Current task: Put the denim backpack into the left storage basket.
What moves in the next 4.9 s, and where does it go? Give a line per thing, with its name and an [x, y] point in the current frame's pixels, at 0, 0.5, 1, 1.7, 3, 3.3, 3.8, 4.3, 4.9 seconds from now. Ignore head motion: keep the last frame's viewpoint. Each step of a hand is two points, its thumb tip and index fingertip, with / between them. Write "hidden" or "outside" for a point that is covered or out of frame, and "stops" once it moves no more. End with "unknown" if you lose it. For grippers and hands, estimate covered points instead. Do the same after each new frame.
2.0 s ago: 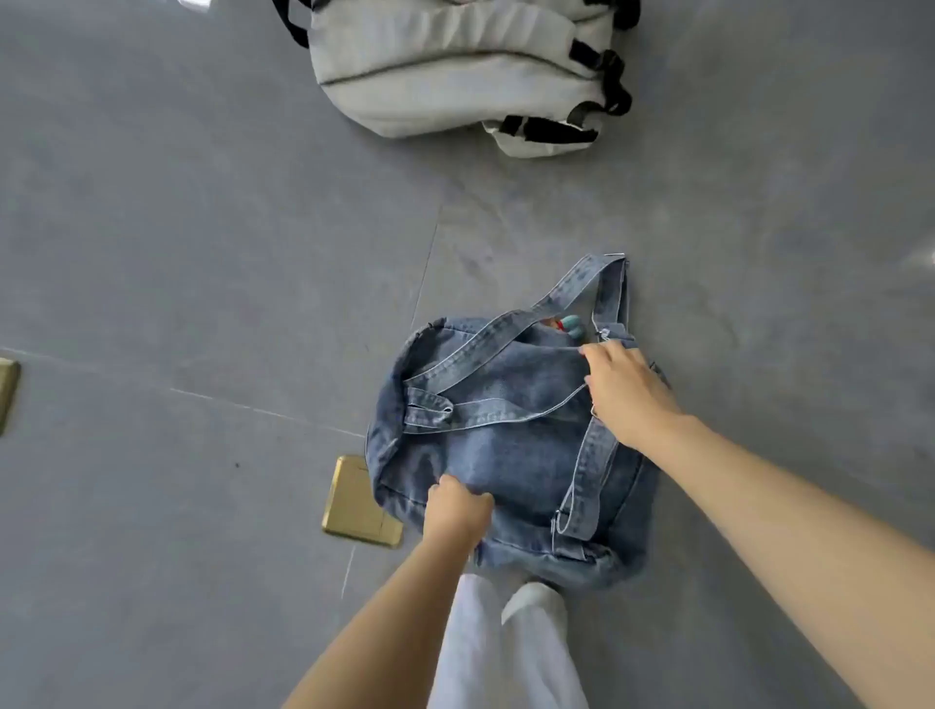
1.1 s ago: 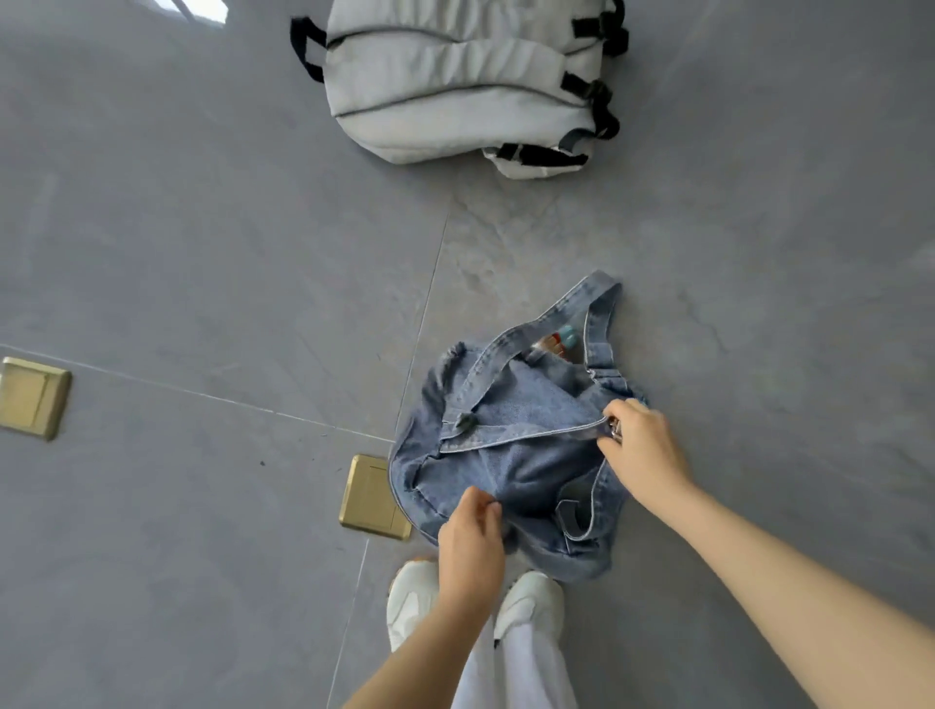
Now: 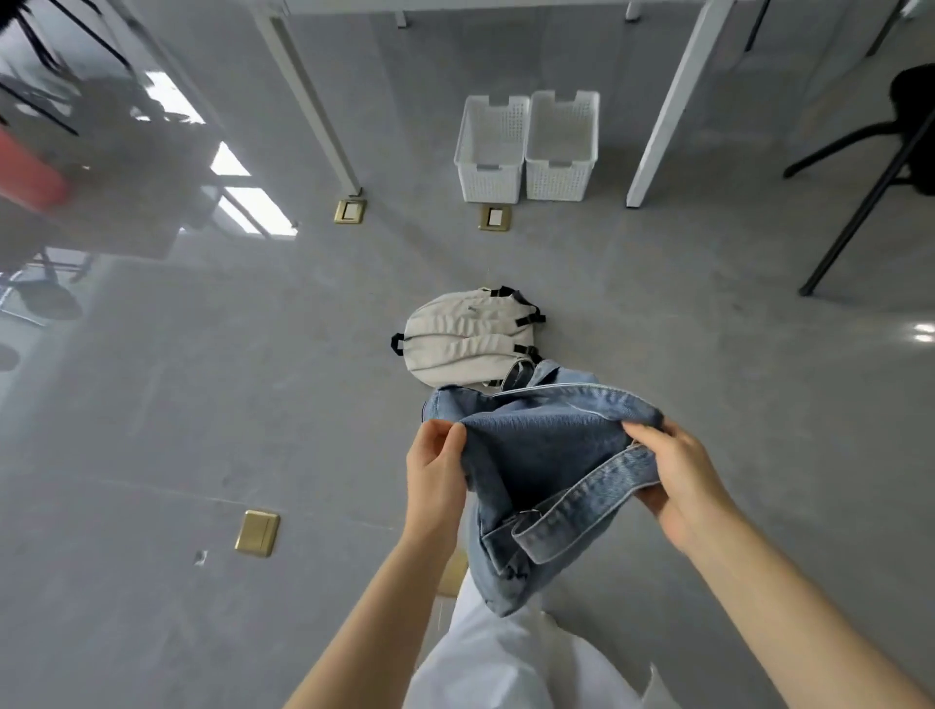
blue denim backpack: [533, 475] [583, 289] [654, 127] [561, 48] [488, 118] [491, 124] [486, 129] [498, 142] [489, 101]
left hand: [460, 428]/[467, 442] [515, 255]/[525, 264] [574, 128]/[585, 128] [517, 79]/[520, 100] [462, 111]/[468, 112] [466, 117]/[468, 112] [485, 115]/[485, 120] [494, 124]/[491, 119] [523, 137]/[485, 137]
right hand: [622, 424]/[614, 412] [668, 244]/[660, 232] [704, 62]/[694, 62] outside [504, 83]/[504, 79] [503, 91]/[503, 88] [504, 141]/[503, 140] [486, 124]/[470, 127] [481, 42]/[477, 45]

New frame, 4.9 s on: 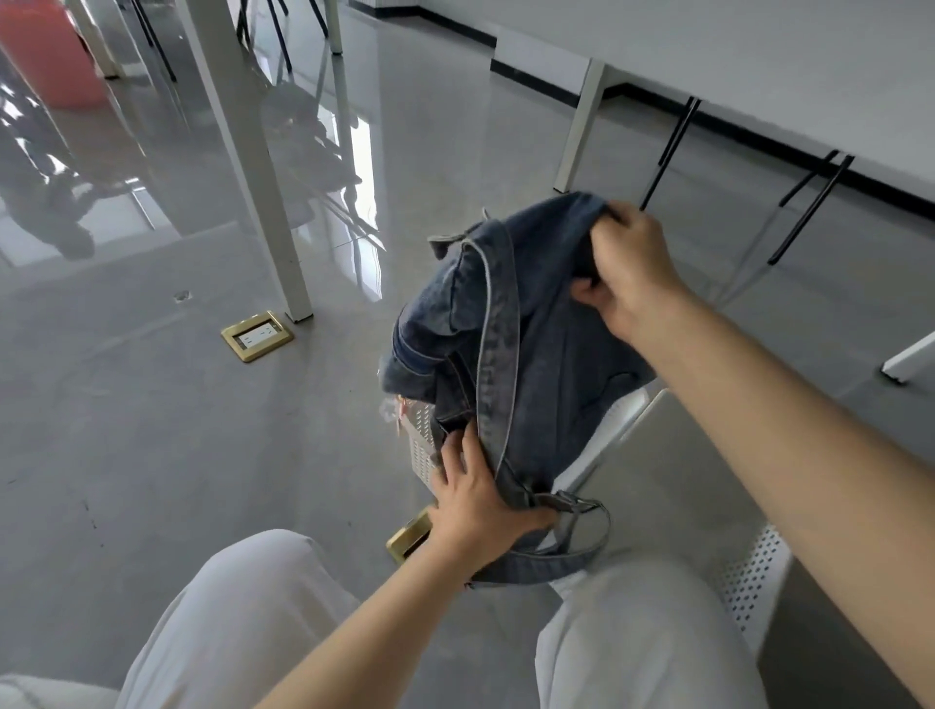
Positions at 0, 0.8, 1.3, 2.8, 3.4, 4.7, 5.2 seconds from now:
blue denim backpack: [519, 365] [566, 353] [530, 409] [565, 420] [552, 433] [519, 459] [564, 365]
left hand: [558, 510]/[472, 424] [518, 485]/[471, 425] [474, 367]/[465, 374] [532, 445]/[529, 424] [509, 424]/[542, 383] [480, 440]/[494, 435] [514, 277]/[510, 306]
right hand: [586, 220]/[565, 217] [620, 261]/[613, 249] [570, 351]/[569, 348] [656, 356]/[646, 316] [639, 421]/[623, 421] [585, 442]/[542, 419] [666, 245]/[653, 239]

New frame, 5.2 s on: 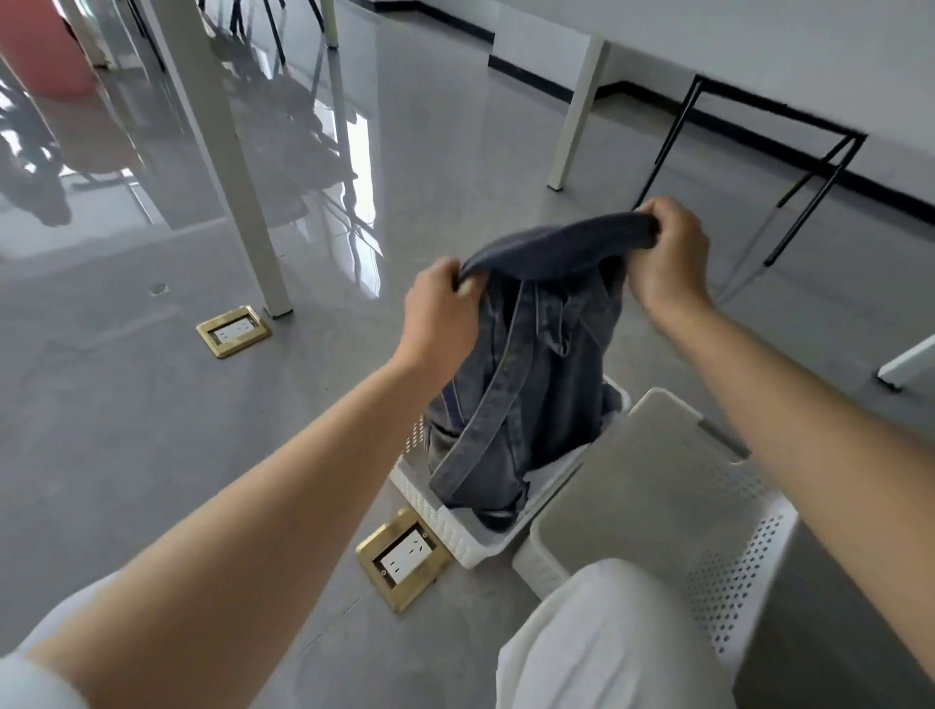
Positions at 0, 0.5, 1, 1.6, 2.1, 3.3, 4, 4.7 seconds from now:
blue denim backpack: [529, 365] [522, 428] [545, 421] [521, 414] [490, 407] [483, 413] [502, 409] [452, 409]
left hand: [474, 271]/[470, 302] [479, 377]/[475, 375] [523, 458]/[533, 432] [545, 334]/[544, 313] [460, 323]/[461, 328] [446, 312]/[462, 312] [447, 383]/[439, 406] [367, 386]/[376, 386]
right hand: [638, 239]/[625, 233] [619, 338]/[616, 323] [563, 370]/[568, 375] [552, 292]/[547, 301] [531, 374]/[547, 345] [489, 281]/[489, 329] [580, 275]/[585, 284] [430, 341]/[433, 339]

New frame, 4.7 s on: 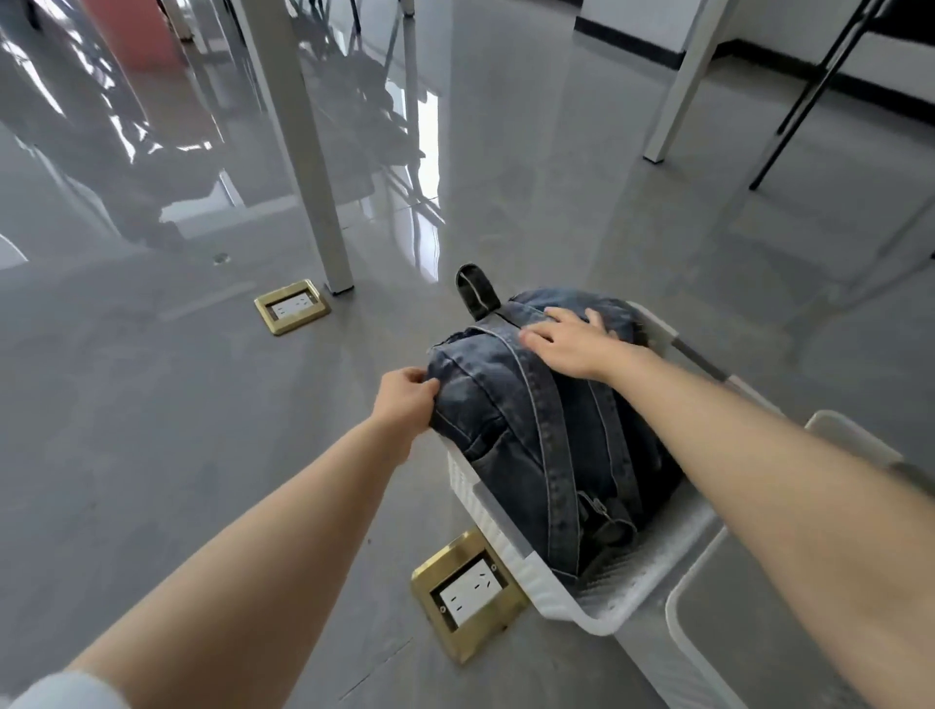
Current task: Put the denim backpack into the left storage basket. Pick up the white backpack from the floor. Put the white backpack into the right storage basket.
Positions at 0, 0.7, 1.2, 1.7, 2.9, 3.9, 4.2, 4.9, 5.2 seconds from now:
white backpack with black straps: hidden outside outside outside [431, 461] outside outside outside outside
left hand: [438, 382]/[449, 382] [88, 605]/[107, 607] outside outside [319, 301]/[338, 328] outside outside outside outside
right hand: [521, 330]/[520, 327] [270, 492]/[249, 489] outside outside [581, 301]/[570, 340] outside outside outside outside

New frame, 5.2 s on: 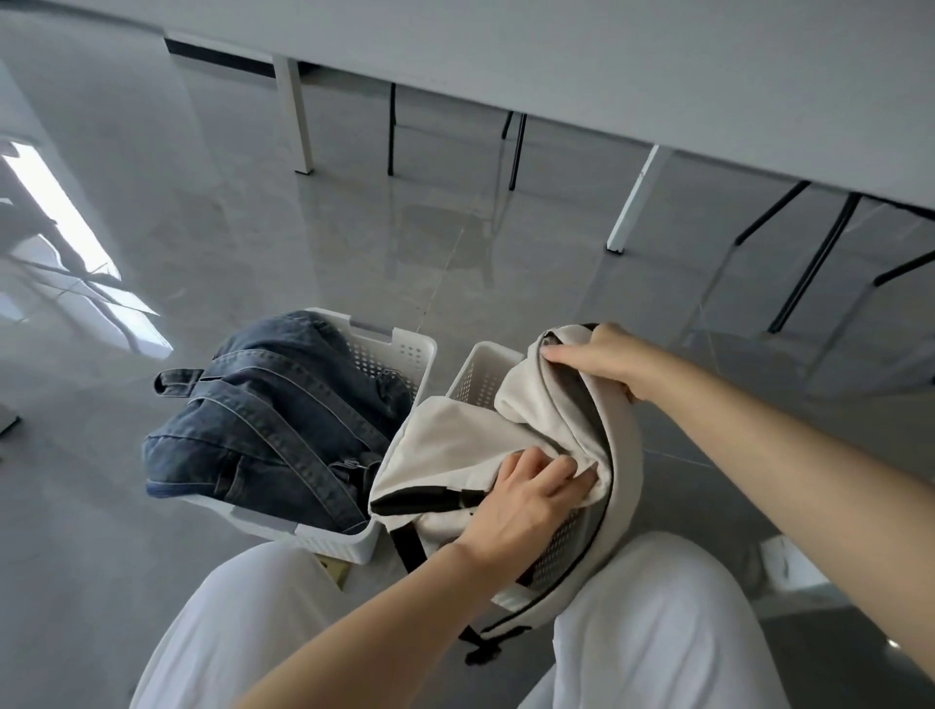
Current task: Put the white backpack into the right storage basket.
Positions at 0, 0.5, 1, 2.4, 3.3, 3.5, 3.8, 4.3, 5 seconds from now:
white backpack with black straps: [511, 453] [523, 440] [550, 437] [500, 437] [448, 428] [443, 420] [443, 410] [437, 432] [444, 409]
left hand: [567, 500]/[591, 470] [551, 510]/[563, 458] [461, 520]/[455, 485] [457, 557]/[459, 533] [332, 352]/[350, 325] [311, 372]/[342, 339] [310, 376]/[346, 345] [386, 344]/[364, 346] [369, 358]/[388, 343]
right hand: [532, 347]/[586, 345] [599, 367]/[628, 347] [611, 341]/[640, 320] [544, 382]/[570, 347] [495, 489]/[499, 463] [533, 378]/[542, 356] [509, 352]/[517, 299] [495, 501]/[516, 483] [508, 418]/[505, 404]

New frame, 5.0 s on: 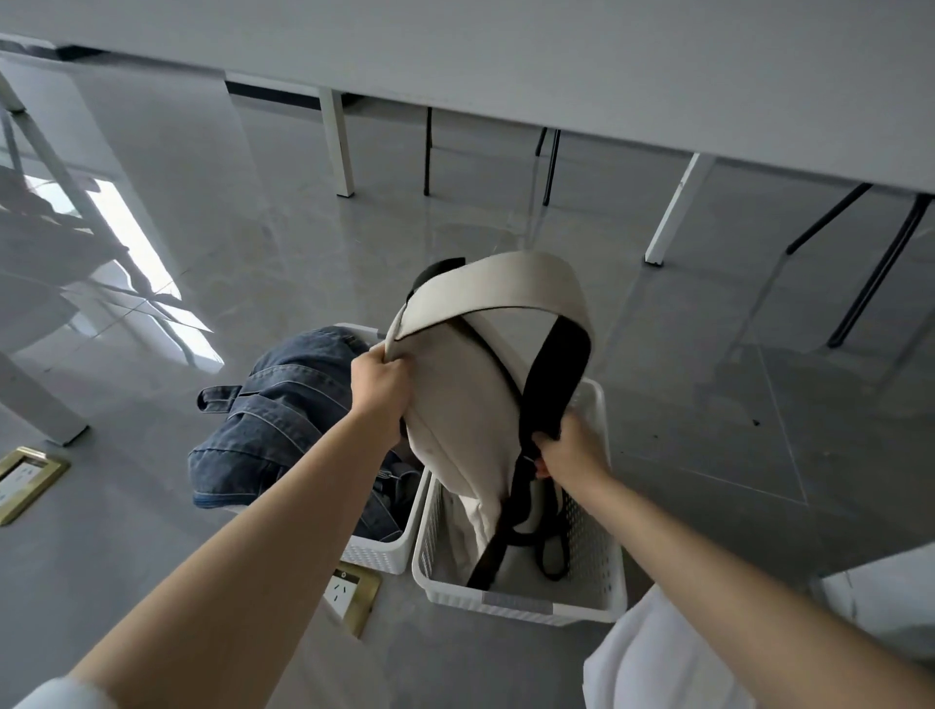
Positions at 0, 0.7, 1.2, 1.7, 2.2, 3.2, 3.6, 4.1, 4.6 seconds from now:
white backpack with black straps: [475, 424] [474, 443] [516, 453] [546, 455] [551, 427] [497, 459] [500, 480] [443, 477] [443, 460]
left hand: [402, 372]/[420, 358] [406, 372]/[421, 350] [520, 373]/[541, 373] [470, 397]/[486, 438] [529, 270]/[537, 300] [465, 414]/[452, 435] [487, 435]/[487, 440] [400, 513]/[365, 426] [446, 585]/[452, 473]
right hand: [540, 434]/[538, 419] [506, 405]/[521, 361] [481, 303]/[510, 329] [582, 342]/[581, 339] [614, 292]/[635, 291] [544, 283]/[534, 270] [521, 352]/[506, 322] [412, 444]/[436, 403] [415, 441]/[433, 396]

